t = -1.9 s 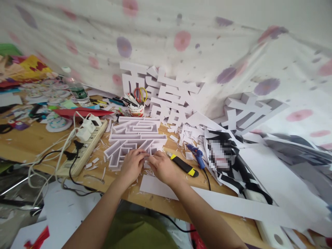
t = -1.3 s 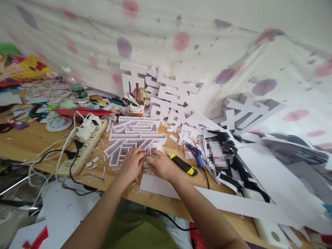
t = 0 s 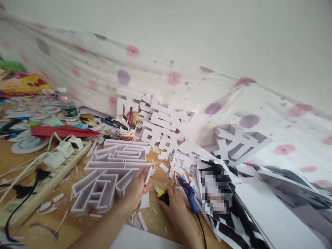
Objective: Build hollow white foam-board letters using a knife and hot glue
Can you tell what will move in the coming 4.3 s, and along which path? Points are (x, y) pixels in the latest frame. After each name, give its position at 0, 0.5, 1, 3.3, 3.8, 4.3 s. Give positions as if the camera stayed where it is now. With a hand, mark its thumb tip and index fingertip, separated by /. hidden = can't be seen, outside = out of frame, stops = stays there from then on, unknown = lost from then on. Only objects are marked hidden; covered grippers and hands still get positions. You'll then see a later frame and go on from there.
yellow and black utility knife: (165, 198) (167, 179) (164, 179) (165, 178) stops
small white foam-board piece: (148, 175) (157, 164) (158, 162) hidden (159, 165) (160, 166)
left hand: (153, 166)/(151, 174) (161, 154)/(159, 163) (162, 151)/(157, 162) unknown
right hand: (163, 201)/(164, 194) (160, 183)/(159, 174) (164, 182)/(159, 177) (167, 182)/(162, 178) stops

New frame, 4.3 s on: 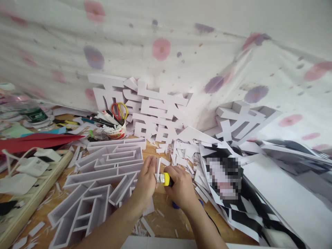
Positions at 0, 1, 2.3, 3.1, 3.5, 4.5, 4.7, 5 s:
yellow and black utility knife: (168, 180) (170, 176) (174, 173) (179, 169) (184, 175) (169, 183) stops
small white foam-board piece: (158, 169) (160, 171) (164, 175) (163, 169) (168, 170) (158, 168) stops
thin white foam sliver: hidden hidden hidden (185, 172) (191, 176) (172, 185) stops
left hand: (159, 155)/(157, 163) (161, 157)/(160, 165) (167, 160)/(164, 172) (162, 160)/(161, 162) (167, 160)/(172, 174) (162, 156)/(158, 164) stops
right hand: (169, 181)/(165, 179) (171, 177)/(167, 176) (174, 174)/(170, 173) (169, 168)/(167, 169) (177, 173)/(172, 170) (171, 184)/(163, 179) stops

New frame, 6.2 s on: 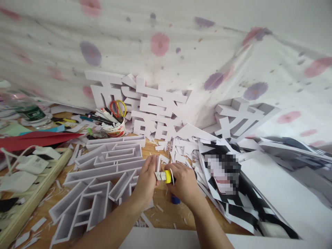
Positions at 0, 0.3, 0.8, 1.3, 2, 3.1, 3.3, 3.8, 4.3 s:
yellow and black utility knife: (169, 177) (171, 174) (168, 180) (169, 177) (171, 176) (174, 172) (174, 171) (175, 169) (180, 165)
small white foam-board piece: (158, 165) (161, 166) (159, 167) (159, 167) (161, 167) (163, 171) stops
thin white foam sliver: (172, 176) (175, 174) (171, 180) (172, 178) (174, 177) (176, 173) (177, 173) (178, 172) (183, 169)
left hand: (160, 154)/(156, 166) (162, 156)/(160, 168) (160, 155)/(158, 164) (161, 155)/(158, 166) (163, 155)/(161, 166) (165, 158)/(163, 170) (166, 158)/(164, 171) (166, 158)/(164, 171) (165, 158)/(162, 172)
right hand: (171, 178)/(165, 175) (173, 176)/(168, 172) (169, 180)/(165, 179) (170, 179)/(166, 175) (172, 178)/(167, 175) (175, 174)/(169, 170) (175, 174)/(169, 169) (174, 171)/(171, 168) (178, 167)/(177, 166)

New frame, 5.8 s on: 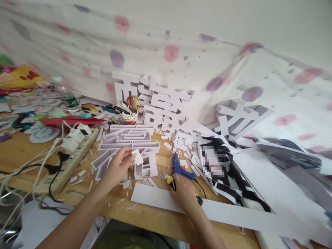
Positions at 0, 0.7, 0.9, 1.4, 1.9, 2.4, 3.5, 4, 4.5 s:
yellow and black utility knife: (183, 190) (184, 200) stops
small white foam-board piece: (137, 157) (140, 172) (145, 171) (139, 171) (138, 169) (138, 170) (137, 171) stops
left hand: (138, 155)/(135, 152) (139, 170)/(141, 170) (135, 162)/(138, 160) (136, 164)/(140, 163) (135, 164)/(140, 162) (135, 164)/(140, 162) (133, 168)/(138, 166) (140, 174)/(135, 178) (139, 175)/(135, 179)
right hand: (172, 185)/(172, 180) (146, 175)/(141, 171) (149, 171)/(146, 169) (143, 173)/(141, 171) (140, 173)/(138, 174) (141, 174)/(139, 176) (141, 176)/(138, 177) (142, 174)/(140, 178) (143, 174)/(141, 178)

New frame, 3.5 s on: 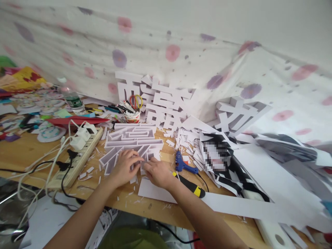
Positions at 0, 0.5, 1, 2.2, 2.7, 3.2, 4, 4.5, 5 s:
left hand: (139, 163)/(144, 162) (146, 169)/(142, 173) (145, 170)/(142, 174) (144, 170)/(143, 174) (144, 172)/(143, 172) (145, 171)/(143, 172) (143, 169)/(142, 174) (144, 170)/(142, 173) (148, 168)/(146, 173)
right hand: (147, 171)/(145, 172) (148, 169)/(146, 173) (149, 169)/(148, 173) (163, 167)/(160, 161) (176, 168)/(173, 169) (152, 170)/(152, 171) (149, 170)/(150, 171) (150, 169)/(150, 171) (181, 164)/(182, 157)

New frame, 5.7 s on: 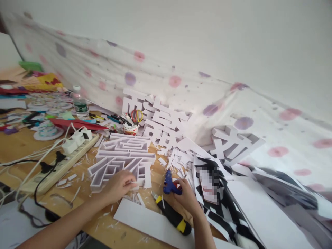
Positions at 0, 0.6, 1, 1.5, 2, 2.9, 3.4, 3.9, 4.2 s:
blue hot glue gun: (170, 185) (177, 176) (171, 176) (170, 175) (169, 175) (172, 173) (174, 172) (175, 175) (174, 177)
small white foam-board piece: (135, 185) (147, 166) (149, 168) (150, 168) (150, 168) (150, 168) (150, 169) (148, 165) (148, 165)
left hand: (136, 180)/(132, 184) (144, 168)/(148, 165) (145, 169)/(148, 167) (145, 170)/(148, 167) (145, 171)/(149, 168) (145, 171)/(149, 168) (145, 171)/(148, 168) (145, 162)/(143, 168) (146, 163)/(143, 168)
right hand: (177, 193)/(173, 184) (168, 182)/(166, 185) (164, 184)/(162, 184) (164, 183)/(164, 186) (163, 185)/(163, 185) (166, 180)/(165, 181) (167, 178)/(167, 180) (168, 183)/(167, 189) (167, 184)/(165, 189)

